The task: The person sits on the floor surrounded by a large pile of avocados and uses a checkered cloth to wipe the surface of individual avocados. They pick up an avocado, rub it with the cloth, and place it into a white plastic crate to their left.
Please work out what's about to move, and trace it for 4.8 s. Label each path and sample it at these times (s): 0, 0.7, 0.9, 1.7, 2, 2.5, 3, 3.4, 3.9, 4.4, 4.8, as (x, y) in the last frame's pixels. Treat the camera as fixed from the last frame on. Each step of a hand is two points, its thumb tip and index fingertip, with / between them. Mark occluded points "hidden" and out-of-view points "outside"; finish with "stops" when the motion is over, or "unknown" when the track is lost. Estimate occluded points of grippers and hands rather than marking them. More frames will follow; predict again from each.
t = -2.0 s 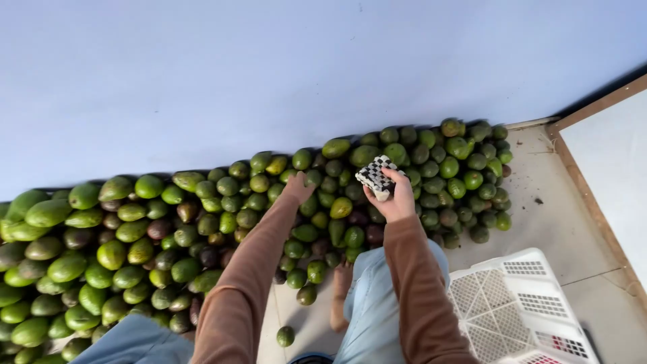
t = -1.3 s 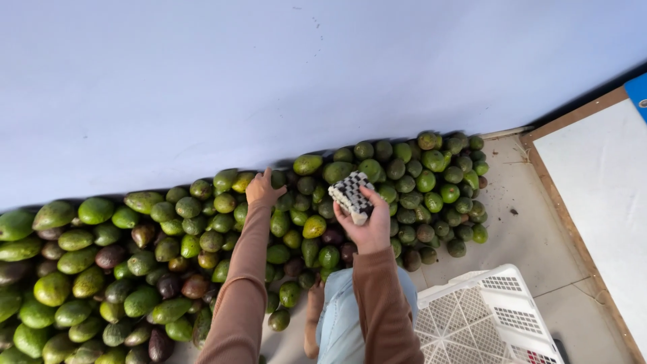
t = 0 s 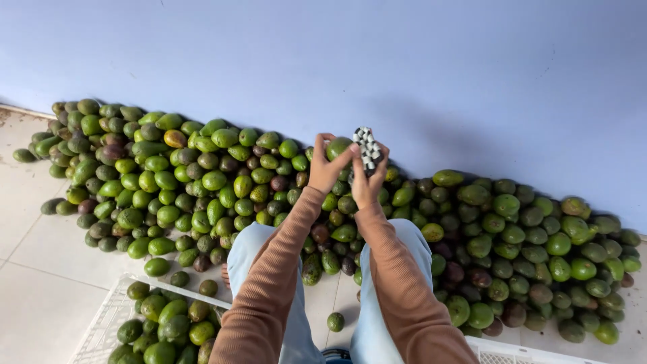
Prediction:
black-and-white checkered cloth: (367, 148) (360, 168) (385, 154) (388, 161) (366, 169) (364, 165) (379, 163) (372, 161) (383, 154) stops
dull green avocado: (339, 150) (341, 151) (362, 157) (366, 156) (346, 153) (346, 154) (358, 159) (350, 158) (361, 160) (369, 163) (362, 164)
left hand: (357, 147)/(339, 139) (346, 141)/(343, 139) (370, 151)/(365, 144) (372, 150)/(369, 144) (364, 146)/(355, 143) (348, 143)/(348, 142) (364, 154)/(355, 146) (365, 156)/(353, 147) (371, 156)/(362, 148) (380, 162)/(369, 152) (373, 162)/(365, 153)
right hand: (355, 148)/(367, 141) (352, 163)/(366, 147) (377, 156)/(388, 142) (379, 160)/(392, 147) (357, 170)/(366, 156) (356, 163)/(365, 149) (372, 161)/(384, 149) (365, 159)/(376, 147) (379, 152)/(387, 141) (387, 158)/(398, 147) (381, 158)/(391, 146)

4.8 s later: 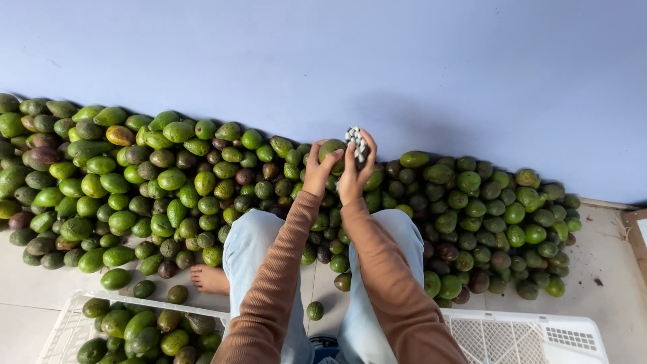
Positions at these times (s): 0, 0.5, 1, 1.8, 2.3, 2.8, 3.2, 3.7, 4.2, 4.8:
black-and-white checkered cloth: (356, 144) (361, 137) (350, 144) (364, 144) (350, 150) (337, 155) (344, 152) (339, 160) (347, 154) (350, 145)
dull green avocado: (332, 154) (339, 154) (327, 150) (340, 149) (326, 143) (321, 144) (323, 147) (316, 145) (323, 146) (329, 155)
left hand: (343, 150)/(334, 140) (340, 147)/(337, 141) (335, 140)/(325, 139) (348, 149)/(327, 135) (328, 140)/(319, 129) (326, 139)/(317, 134) (336, 140)/(320, 133) (330, 140)/(314, 132) (331, 139)/(321, 133) (338, 148)/(333, 137)
right hand: (351, 146)/(360, 132) (361, 137)/(366, 125) (345, 144)/(352, 132) (362, 144)/(369, 130) (343, 152)/(353, 137) (329, 158)/(337, 142) (337, 152)/(346, 138) (332, 160)/(342, 144) (340, 153)/(351, 140) (348, 147)/(355, 134)

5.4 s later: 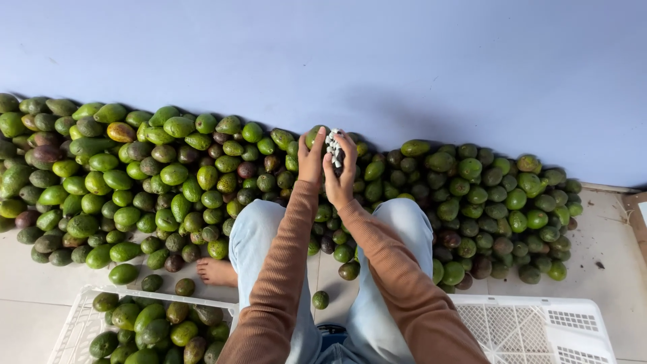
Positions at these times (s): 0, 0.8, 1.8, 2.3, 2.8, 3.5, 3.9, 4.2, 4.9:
black-and-white checkered cloth: (335, 149) (363, 131) (349, 140) (341, 146) (344, 143) (358, 135) (360, 136) (358, 134) (346, 142)
dull green avocado: (317, 139) (339, 143) (323, 141) (318, 139) (319, 141) (334, 143) (338, 146) (338, 145) (324, 144)
left hand: (326, 129)/(317, 130) (352, 144)/(335, 131) (337, 132)/(325, 125) (329, 130)/(317, 127) (328, 129)/(320, 128) (344, 137)/(329, 127) (353, 139)/(332, 133) (338, 134)/(330, 132) (335, 135)/(330, 135)
right hand: (328, 151)/(335, 135) (363, 128)/(371, 119) (352, 136)/(359, 125) (335, 148)/(344, 132) (337, 144)/(346, 129) (355, 136)/(362, 125) (363, 134)/(368, 124) (362, 133)/(363, 124) (338, 142)/(353, 125)

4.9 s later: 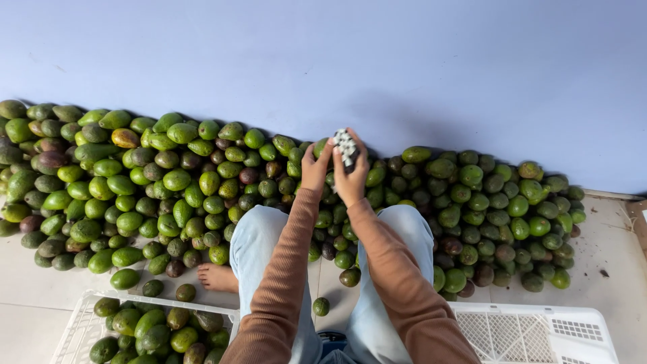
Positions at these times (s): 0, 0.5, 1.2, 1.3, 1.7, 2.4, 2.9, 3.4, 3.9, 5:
black-and-white checkered cloth: (345, 148) (358, 138) (340, 142) (336, 141) (344, 143) (365, 133) (356, 137) (356, 136) (363, 135) (346, 143)
dull green avocado: (323, 150) (334, 152) (314, 140) (311, 141) (316, 146) (341, 146) (334, 150) (333, 151) (340, 146) (328, 162)
left hand: (334, 140)/(329, 140) (340, 140)/(338, 140) (327, 135)/(306, 127) (321, 133)/(305, 129) (337, 139)/(319, 132) (347, 146)/(335, 130) (336, 142)/(331, 131) (350, 149)/(330, 131) (349, 149)/(329, 128) (343, 155)/(334, 153)
right hand: (337, 147)/(352, 130) (352, 133)/(361, 126) (330, 139)/(342, 125) (327, 140)/(335, 124) (333, 138)/(343, 128) (360, 130)/(365, 122) (353, 133)/(362, 125) (354, 135)/(360, 125) (363, 132)/(368, 121) (347, 140)/(348, 127)

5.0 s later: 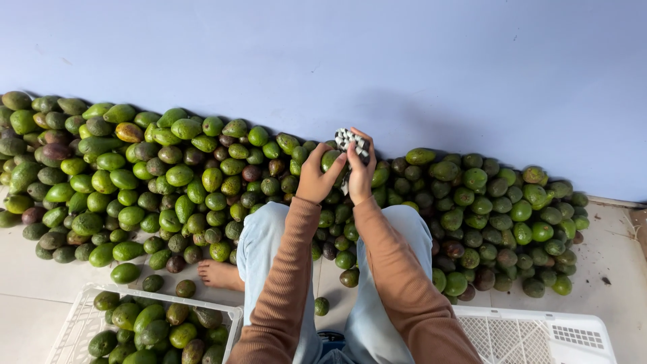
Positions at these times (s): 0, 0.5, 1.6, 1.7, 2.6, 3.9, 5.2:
black-and-white checkered cloth: (352, 144) (396, 153) (476, 184) (480, 189) (445, 165) (352, 143) (367, 135)
dull green avocado: (333, 162) (142, 341) hidden hidden hidden hidden hidden
bright green avocado: (380, 175) (380, 175) (380, 175) (380, 175) (367, 202) (328, 150) (346, 149)
left hand: (348, 156)/(339, 153) (149, 323)/(143, 330) (383, 168)/(374, 157) (385, 177)/(370, 164) (373, 214)/(359, 196) (342, 148)/(329, 138) (358, 149)/(342, 134)
right hand: (352, 140)/(354, 127) (420, 143)/(407, 138) (492, 176)/(490, 178) (496, 178)/(493, 182) (449, 150)/(449, 153) (348, 139)/(355, 131) (370, 130)/(371, 120)

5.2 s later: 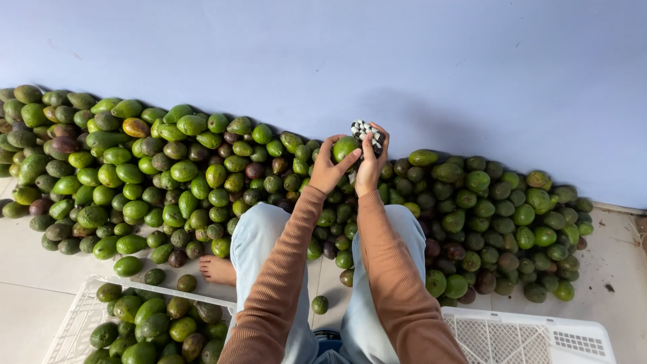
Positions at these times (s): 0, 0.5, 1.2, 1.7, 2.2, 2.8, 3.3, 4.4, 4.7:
black-and-white checkered cloth: (367, 136) (363, 138) (358, 143) (365, 140) (352, 147) (337, 153) (350, 146) (370, 144) (368, 144)
bright green avocado: (346, 150) (340, 146) (336, 148) (343, 149) (328, 146) (326, 142) (328, 144) (344, 152) (345, 153)
left hand: (359, 150)/(343, 135) (353, 146)/(339, 132) (349, 144)/(335, 134) (362, 146)/(349, 137) (335, 132)/(331, 129) (342, 146)/(337, 126) (334, 134)/(327, 138) (357, 154)/(339, 134) (349, 144)/(341, 140)
right hand: (371, 131)/(371, 122) (360, 139)/(369, 127) (355, 145)/(367, 132) (362, 141)/(372, 127) (348, 148)/(356, 135) (358, 144)/(368, 130) (345, 147)/(354, 135) (366, 145)/(378, 136) (370, 143)/(376, 136)

